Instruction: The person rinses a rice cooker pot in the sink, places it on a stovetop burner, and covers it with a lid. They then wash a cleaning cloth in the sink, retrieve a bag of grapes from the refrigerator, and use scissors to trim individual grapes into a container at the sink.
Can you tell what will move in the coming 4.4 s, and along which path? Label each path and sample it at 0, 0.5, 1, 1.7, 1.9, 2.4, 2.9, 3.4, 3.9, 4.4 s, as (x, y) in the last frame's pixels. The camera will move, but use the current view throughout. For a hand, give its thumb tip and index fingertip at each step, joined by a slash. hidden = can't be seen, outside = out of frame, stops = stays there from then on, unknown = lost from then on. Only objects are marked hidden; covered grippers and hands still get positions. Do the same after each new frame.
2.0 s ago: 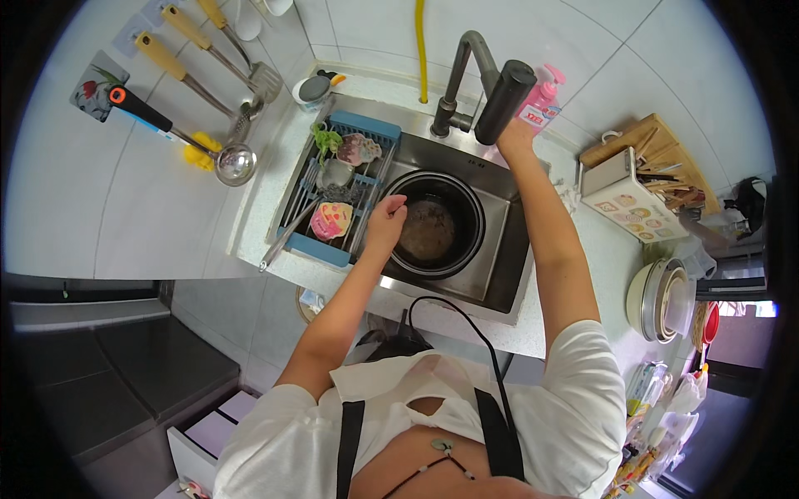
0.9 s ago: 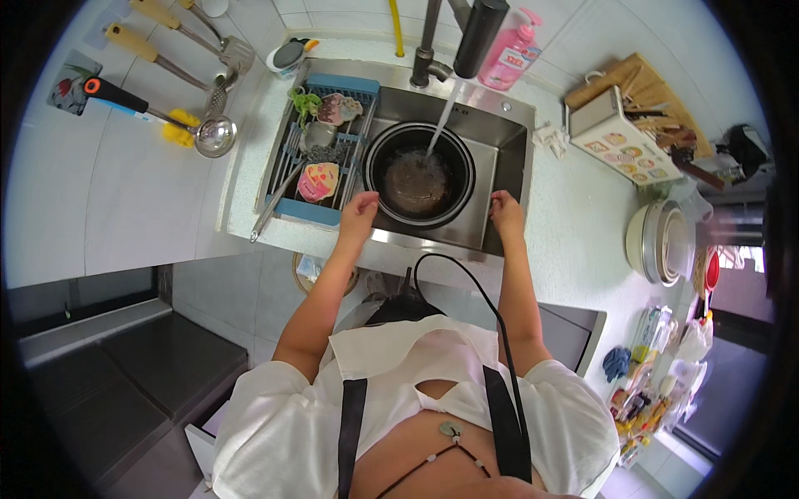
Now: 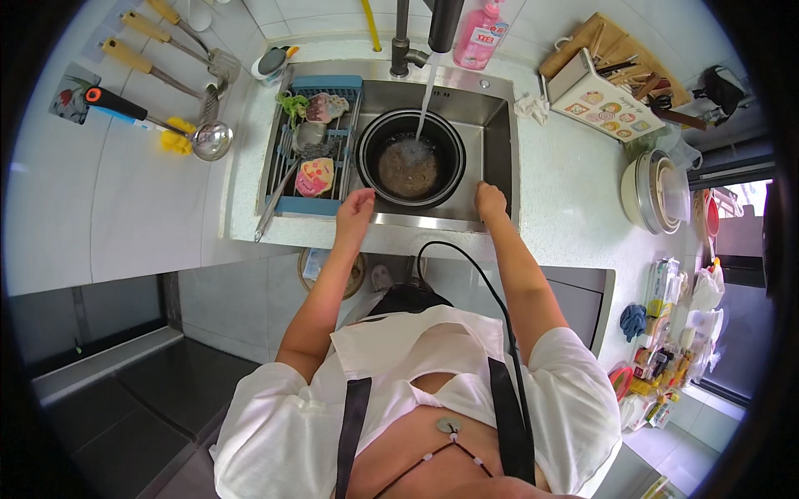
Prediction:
left hand: (371, 200)/(374, 191) (366, 204)/(368, 194) (426, 231)/(430, 220) (538, 415)/(544, 410) (544, 454)/(548, 452) (548, 481)/(549, 481) (551, 478)/(551, 479) (542, 477)/(542, 479) (558, 478)/(557, 479) (558, 481)/(557, 483)
right hand: (480, 194)/(480, 190) (479, 197)/(482, 189) (535, 287)/(541, 273) (547, 459)/(549, 453) (528, 492)/(532, 488) outside outside outside outside outside

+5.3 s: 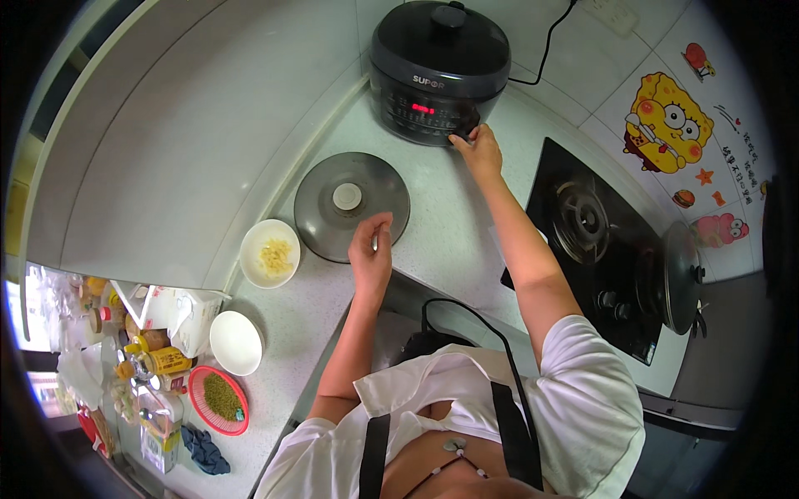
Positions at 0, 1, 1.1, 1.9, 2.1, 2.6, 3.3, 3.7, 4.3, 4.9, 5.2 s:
left hand: (384, 227)/(387, 218) (358, 239)/(358, 227) (356, 241)/(357, 230) (383, 414)/(380, 404) (369, 460)/(364, 452) outside outside outside outside stops
right hand: (452, 139)/(475, 140) (434, 193)/(452, 201) (432, 200)/(450, 206) (468, 289)/(479, 283) (436, 335)/(448, 329) outside outside outside outside stops

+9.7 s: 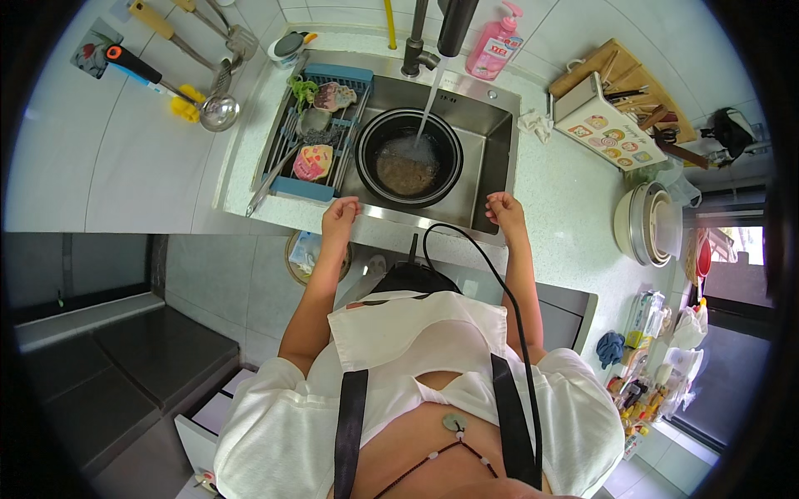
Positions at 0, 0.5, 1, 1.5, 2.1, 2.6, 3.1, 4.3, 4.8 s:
black rice cooker inner pot: (408, 157) (408, 157) (408, 157) (408, 157) (408, 157) (411, 160) (436, 145) (468, 468) outside
left hand: (352, 203)/(357, 199) (354, 199)/(360, 195) (360, 181)/(364, 177) (360, 170)/(361, 165) (360, 174)/(357, 170) (363, 164)/(371, 165) (371, 141)/(383, 143) (468, 428)/(472, 430) (474, 495)/(470, 498)
right hand: (491, 198)/(488, 200) (492, 196)/(489, 197) (489, 152)/(483, 150) (464, 72)/(463, 63) (465, 115)/(470, 108) (450, 167)/(465, 168) (488, 161)/(492, 163) (463, 486)/(468, 489) outside

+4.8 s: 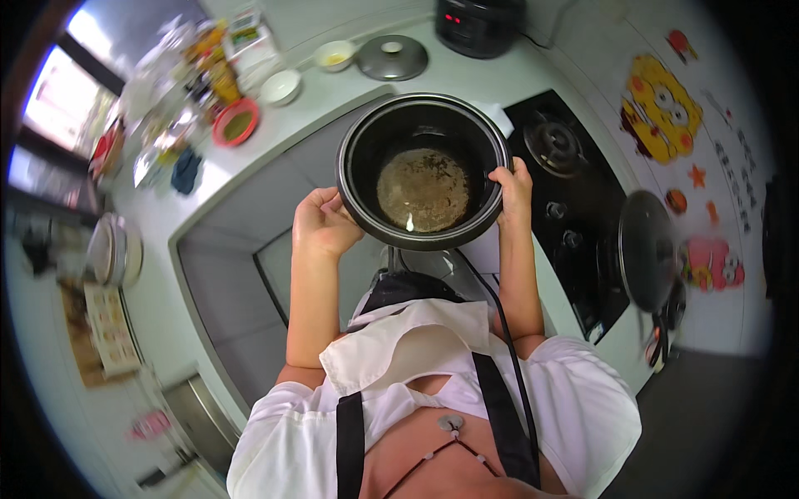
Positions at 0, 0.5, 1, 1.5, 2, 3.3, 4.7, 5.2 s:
black rice cooker inner pot: (424, 171) (503, 116) (568, 118) (574, 116) (547, 131) stops
steel lid with white knob: (392, 57) (392, 57) (392, 57) (392, 57) (392, 57) (392, 57) (488, 49) (580, 96)
left hand: (335, 192)/(351, 183) (431, 89)/(445, 91) (512, 80)/(521, 87) (533, 78)/(540, 82) (517, 87)/(525, 94) (349, 105)/(353, 101) (409, 47)/(412, 42) (466, 62)/(471, 58)
right hand: (492, 170)/(498, 164) (550, 164)/(557, 164) (594, 168)/(600, 173) (594, 172)/(599, 178) (607, 186)/(597, 181) (441, 84)/(444, 85) (484, 62)/(490, 45) (585, 102)/(600, 99)

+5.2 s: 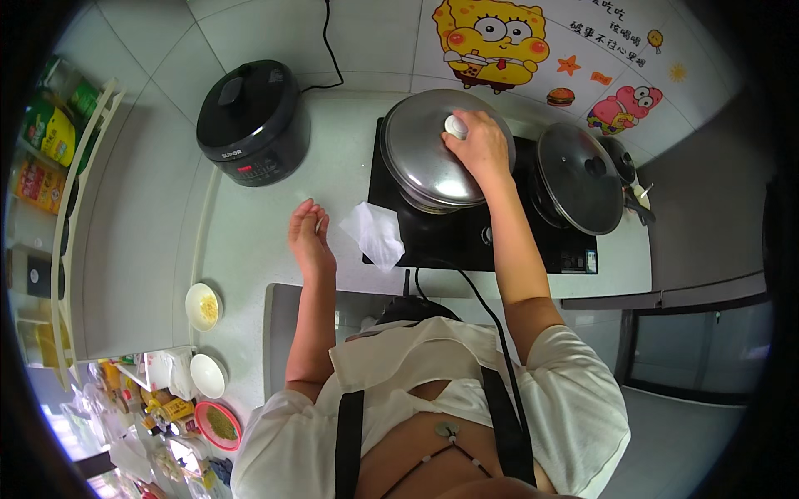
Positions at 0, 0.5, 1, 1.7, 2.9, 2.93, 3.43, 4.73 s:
steel lid with white knob: (448, 146) (447, 145) (439, 149) (437, 190) hidden hidden hidden hidden
dark blue cleaning cloth: (221, 470) (221, 470) (221, 470) (221, 470) (221, 470) (221, 470) (221, 470) outside
left hand: (310, 213)/(310, 202) (324, 224)/(324, 213) (298, 264)/(295, 253) (306, 423)/(298, 420) outside outside outside outside
right hand: (450, 137)/(459, 115) (449, 135)/(458, 115) (453, 130)/(462, 112) (281, 278)/(276, 277) outside outside outside outside

